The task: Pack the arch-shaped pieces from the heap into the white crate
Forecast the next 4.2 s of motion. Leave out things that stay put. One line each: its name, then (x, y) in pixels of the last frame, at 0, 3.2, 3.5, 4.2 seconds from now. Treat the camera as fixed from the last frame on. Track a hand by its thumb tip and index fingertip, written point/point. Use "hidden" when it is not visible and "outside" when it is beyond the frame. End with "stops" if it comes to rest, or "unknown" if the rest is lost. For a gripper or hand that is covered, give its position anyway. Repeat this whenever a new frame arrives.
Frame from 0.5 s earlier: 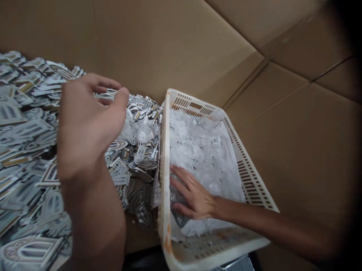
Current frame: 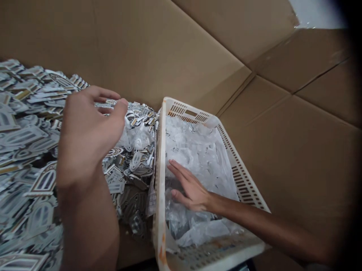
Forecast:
left hand: (126, 105)/(123, 99) (25, 52)/(70, 84) (42, 73)/(69, 87) (63, 85)/(82, 96)
right hand: (172, 194)/(169, 166) (132, 131)/(128, 104) (127, 128)/(126, 107) (128, 122)/(129, 105)

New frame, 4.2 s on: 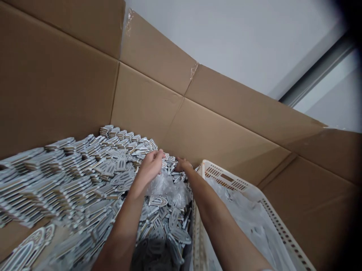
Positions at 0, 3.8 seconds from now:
left hand: (162, 152)/(166, 157) (171, 159)/(176, 156)
right hand: (173, 172)/(176, 159) (211, 177)/(214, 180)

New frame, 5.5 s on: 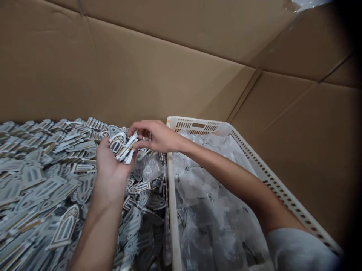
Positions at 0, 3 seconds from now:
bunch of grey arch-shaped pieces: (123, 146) (115, 146)
left hand: (115, 136)/(117, 130) (104, 138)/(105, 136)
right hand: (132, 148)/(129, 139) (178, 140)/(176, 136)

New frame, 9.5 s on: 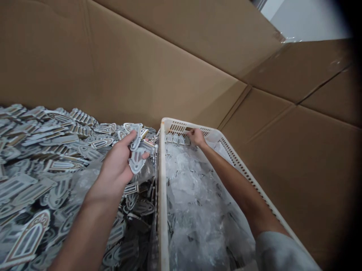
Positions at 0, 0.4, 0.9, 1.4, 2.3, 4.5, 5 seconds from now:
bunch of grey arch-shaped pieces: (137, 148) (145, 153) (145, 153) (141, 150) (137, 149) stops
grey arch-shaped piece: hidden (160, 139) (173, 132) (197, 136) (204, 144) hidden (200, 140)
left hand: (137, 134)/(142, 134) (152, 135)/(162, 138) (152, 136)/(154, 145) (147, 134)/(147, 139) (144, 132)/(144, 137) (141, 130)/(144, 138) (141, 130)/(143, 137)

